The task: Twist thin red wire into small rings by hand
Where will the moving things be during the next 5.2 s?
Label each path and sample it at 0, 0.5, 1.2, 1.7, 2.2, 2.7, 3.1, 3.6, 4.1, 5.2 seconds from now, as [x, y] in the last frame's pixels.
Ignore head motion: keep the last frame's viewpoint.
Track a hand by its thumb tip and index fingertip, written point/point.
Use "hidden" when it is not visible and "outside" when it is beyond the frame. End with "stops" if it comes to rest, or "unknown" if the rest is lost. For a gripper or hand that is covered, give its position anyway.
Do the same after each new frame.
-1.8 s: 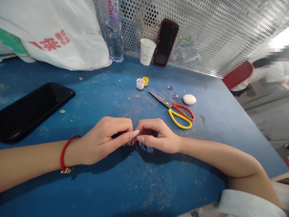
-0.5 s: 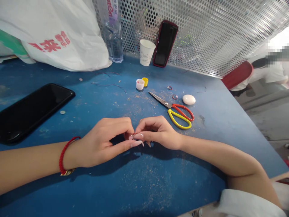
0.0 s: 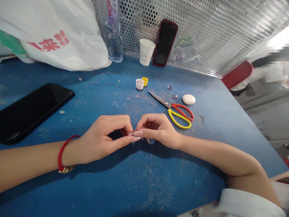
thin red wire ring: [134, 132] [133, 130] [133, 129] [133, 134] [133, 138] [133, 138] [133, 140] [133, 140] [133, 139] [133, 137]
left hand: [135, 134]/[129, 140] [134, 132]/[128, 139] [134, 132]/[127, 139] [136, 136]/[128, 141] [139, 140]/[129, 144] [139, 139]/[129, 144] [140, 140]/[127, 145] stops
right hand: [132, 139]/[139, 133] [133, 132]/[138, 129] [133, 132]/[136, 129] [133, 137]/[138, 134] [133, 142]/[138, 136] [132, 144]/[138, 136] [130, 145]/[138, 138] [129, 145]/[138, 139] [131, 144]/[137, 138] [134, 131]/[138, 130]

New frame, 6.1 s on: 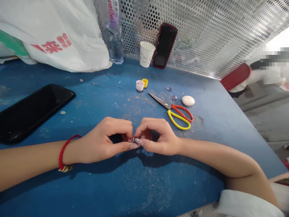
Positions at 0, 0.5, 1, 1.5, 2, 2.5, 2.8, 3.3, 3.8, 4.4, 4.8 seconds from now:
left hand: [138, 140]/[126, 147] [137, 143]/[124, 148] [137, 141]/[124, 146] [137, 140]/[124, 148] [137, 141]/[124, 149] [137, 143]/[122, 149] [136, 144]/[123, 149] [136, 144]/[121, 150] [136, 143]/[120, 148] [137, 142]/[128, 150] [138, 141]/[122, 146]
right hand: [135, 144]/[136, 142] [135, 142]/[136, 143] [132, 141]/[136, 142] [132, 139]/[136, 142] [132, 140]/[138, 146] [130, 147]/[138, 145] [130, 148]/[138, 144] [127, 152]/[138, 145] [130, 146]/[138, 147] [131, 143]/[136, 146] [130, 143]/[137, 146]

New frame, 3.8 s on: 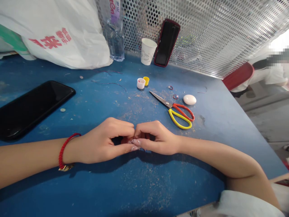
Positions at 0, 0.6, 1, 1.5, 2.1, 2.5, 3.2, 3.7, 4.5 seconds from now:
left hand: [137, 142]/[121, 147] [138, 141]/[129, 148] [139, 140]/[123, 145] [138, 141]/[126, 149] [139, 140]/[123, 145] [137, 141]/[122, 145] [137, 143]/[124, 149] [138, 142]/[126, 148] [140, 140]/[126, 146]

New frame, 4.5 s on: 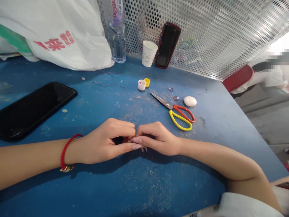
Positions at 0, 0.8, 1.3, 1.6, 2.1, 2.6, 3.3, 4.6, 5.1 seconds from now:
thin red wire ring: [133, 140] [132, 141] [133, 141] [132, 141] [133, 141] [132, 141] [133, 140] [135, 134] [135, 135]
left hand: [140, 141]/[126, 147] [139, 142]/[125, 148] [139, 143]/[122, 149] [139, 142]/[124, 147] [138, 143]/[124, 149] [139, 143]/[124, 148] [138, 142]/[123, 147] [132, 134]/[128, 148] [133, 134]/[127, 148]

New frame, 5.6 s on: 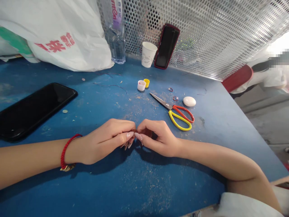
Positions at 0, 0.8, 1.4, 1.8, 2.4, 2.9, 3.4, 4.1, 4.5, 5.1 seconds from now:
thin red wire ring: [135, 133] [135, 132] [135, 130] [137, 131] [140, 128] [138, 129] [138, 128] [136, 129] [139, 122] [139, 123]
left hand: [133, 131]/[126, 147] [135, 135]/[122, 146] [134, 134]/[120, 143] [137, 134]/[129, 145] [139, 131]/[132, 141] [138, 131]/[132, 141] [138, 132]/[130, 141] [138, 130]/[130, 141] [140, 123]/[132, 138] [140, 124]/[134, 138]
right hand: [134, 137]/[139, 140] [137, 136]/[137, 136] [136, 135]/[136, 135] [137, 135]/[140, 136] [138, 128]/[144, 135] [135, 133]/[141, 135] [134, 135]/[140, 135] [134, 134]/[141, 134] [135, 122]/[143, 127] [137, 122]/[146, 128]

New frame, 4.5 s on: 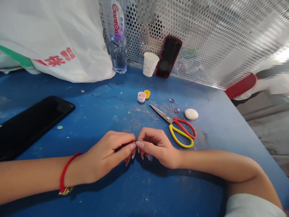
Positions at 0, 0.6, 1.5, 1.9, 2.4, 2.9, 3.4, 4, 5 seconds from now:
thin red wire ring: [136, 142] [136, 143] [137, 133] [140, 131] [139, 133] [141, 130] [142, 129] [141, 131] [139, 132]
left hand: [138, 143]/[128, 160] [137, 144]/[131, 159] [137, 132]/[127, 142] [141, 129]/[131, 141] [137, 131]/[125, 144] [140, 132]/[133, 146] [143, 131]/[136, 145] [144, 133]/[138, 148] [138, 131]/[126, 149]
right hand: [131, 146]/[141, 147] [133, 146]/[144, 149] [134, 141]/[142, 141] [137, 141]/[142, 140] [135, 141]/[146, 140] [138, 132]/[145, 131] [140, 131]/[147, 130] [140, 133]/[147, 134] [137, 137]/[143, 139]

